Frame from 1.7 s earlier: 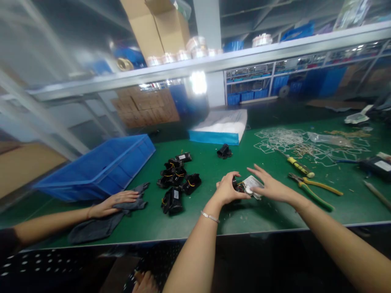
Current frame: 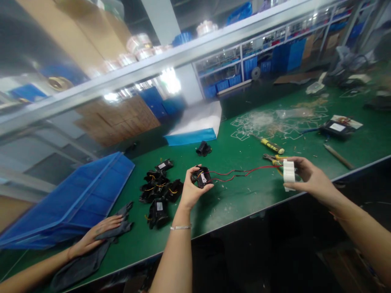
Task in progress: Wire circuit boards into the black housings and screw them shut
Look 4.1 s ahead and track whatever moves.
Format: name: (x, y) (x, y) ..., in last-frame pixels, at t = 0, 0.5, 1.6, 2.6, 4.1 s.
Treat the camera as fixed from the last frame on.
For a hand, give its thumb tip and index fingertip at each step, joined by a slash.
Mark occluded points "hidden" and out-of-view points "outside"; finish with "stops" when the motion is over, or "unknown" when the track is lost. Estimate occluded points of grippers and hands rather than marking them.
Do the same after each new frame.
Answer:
black plastic housing: (203, 177) (211, 181) (218, 179) (211, 176) (202, 172)
white cover with wired circuit board: (289, 175) (274, 177) (267, 178) (267, 178) (250, 176)
left hand: (212, 185)/(200, 170) (220, 192)/(210, 173) (220, 191)/(218, 172) (216, 187)/(212, 169) (206, 181)/(200, 168)
right hand: (286, 183)/(286, 161) (276, 187)/(273, 163) (219, 189)/(221, 190) (244, 185)/(247, 187) (242, 196)/(246, 200)

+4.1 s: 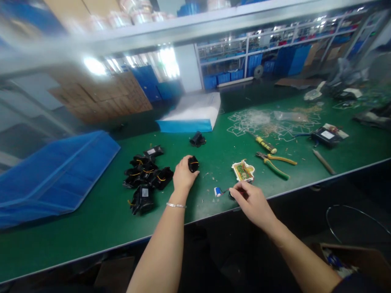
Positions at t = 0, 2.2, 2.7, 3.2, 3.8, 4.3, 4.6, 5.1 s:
black plastic housing: (193, 164) (180, 168) stops
white cover with wired circuit board: (243, 171) outside hidden hidden hidden hidden hidden hidden
black plastic housing: (327, 137) (327, 137) (327, 137) (327, 137) (319, 133) (331, 122) (296, 119) (232, 172)
white cover with wired circuit board: (336, 131) (336, 131) (336, 131) (336, 131) (328, 127) (340, 120) (295, 111) (268, 139)
left hand: (197, 172)/(192, 158) (221, 168)/(220, 162) (224, 166)/(222, 161) (225, 169)/(225, 164) (226, 173)/(229, 165) unknown

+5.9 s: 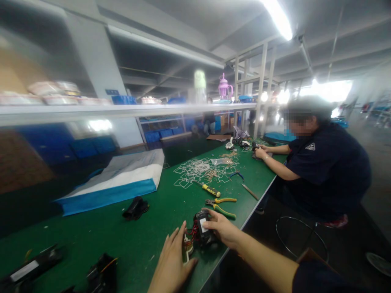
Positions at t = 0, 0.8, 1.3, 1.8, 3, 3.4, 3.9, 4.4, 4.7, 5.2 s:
black plastic housing: (205, 230) (223, 225) (219, 221) (218, 231) (207, 224) (208, 223) (210, 223) (209, 236) (210, 227) (211, 229)
white cover with wired circuit board: (188, 247) (186, 254) (185, 251) (172, 255) (190, 245) (185, 253) (183, 245) (176, 268) (177, 254) (175, 257)
left hand: (191, 257)/(186, 225) (187, 259)/(191, 239) (187, 254)/(188, 245) (203, 250)/(197, 226) (195, 226)/(193, 228) (184, 229)/(187, 229) (203, 258)/(206, 266) (204, 257)/(198, 233) (205, 253)/(199, 234) (194, 248)/(195, 247)
right hand: (203, 227)/(201, 212) (229, 221)/(224, 203) (224, 231)/(228, 216) (227, 240)/(229, 243) (210, 227)/(205, 219) (212, 223)/(208, 214) (213, 222)/(208, 214) (211, 226)/(206, 219) (213, 223)/(210, 216) (213, 224)/(210, 216)

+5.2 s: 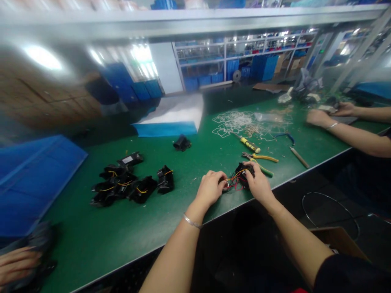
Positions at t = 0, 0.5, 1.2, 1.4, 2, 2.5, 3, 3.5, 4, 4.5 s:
black plastic housing: (244, 174) (241, 175) (242, 178) (240, 181) (237, 175) (238, 170) stops
yellow and green cutting pliers: (258, 161) (258, 161) (258, 161) (258, 161) (258, 161) (258, 161) (258, 161) (256, 159) (270, 165) (251, 190)
left hand: (226, 182)/(227, 182) (228, 185)/(222, 187) (223, 187)/(221, 187) (214, 177)/(217, 177) (220, 186)/(224, 176) (227, 185)/(228, 185) (231, 178)/(231, 176) stops
right hand: (247, 171)/(245, 164) (244, 173)/(241, 166) (240, 184)/(251, 163) (239, 187)/(244, 167) (237, 177)/(237, 167) (242, 171)/(241, 167) (243, 171)/(242, 166) (253, 165)/(258, 154) (272, 166)/(263, 166) (254, 199)/(249, 197)

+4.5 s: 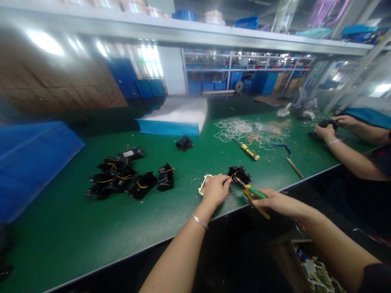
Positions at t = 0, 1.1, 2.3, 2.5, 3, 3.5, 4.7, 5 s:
black plastic housing: (239, 175) (239, 175) (239, 175) (239, 175) (239, 175) (251, 166) (255, 169) (250, 170)
yellow and green cutting pliers: (250, 194) (248, 187) (247, 188) (249, 189) (261, 169) (277, 174) stops
left hand: (231, 180)/(232, 181) (230, 180)/(232, 181) (230, 180)/(232, 181) (230, 179)/(232, 180) (236, 189)/(231, 184) (215, 187)/(215, 179) (211, 188)/(205, 184) (210, 194)/(201, 164)
right hand: (254, 202)/(249, 201) (251, 198)/(242, 190) (244, 192)/(241, 182) (247, 192)/(243, 182) (255, 169)/(256, 160) (252, 163)/(255, 159) (255, 166)/(260, 162) (245, 170)/(248, 157)

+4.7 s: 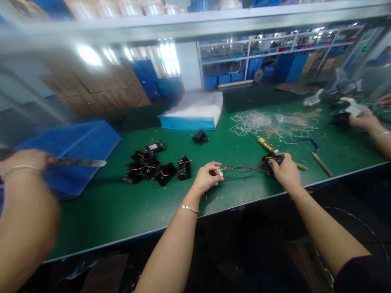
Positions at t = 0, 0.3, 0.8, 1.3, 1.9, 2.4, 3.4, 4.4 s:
black plastic housing: (272, 164) (266, 163) (270, 165) (257, 161) (218, 157) (213, 160) (218, 166) (219, 165)
white cover with wired circuit board: (218, 173) (215, 178) (217, 176) (216, 193) (216, 193) (247, 168) (252, 166) (252, 166)
left hand: (225, 179)/(219, 175) (224, 185)/(215, 157) (227, 188)/(218, 167) (234, 169)/(226, 171) (225, 165)/(211, 153) (219, 167)/(209, 158) (221, 163)/(216, 154) (221, 159)/(219, 159)
right hand: (271, 160)/(278, 156) (260, 164)/(264, 151) (248, 174)/(247, 163) (265, 160)/(263, 155) (227, 184)/(223, 176) (251, 176)/(243, 171) (216, 183)/(220, 187) (243, 177)/(246, 182)

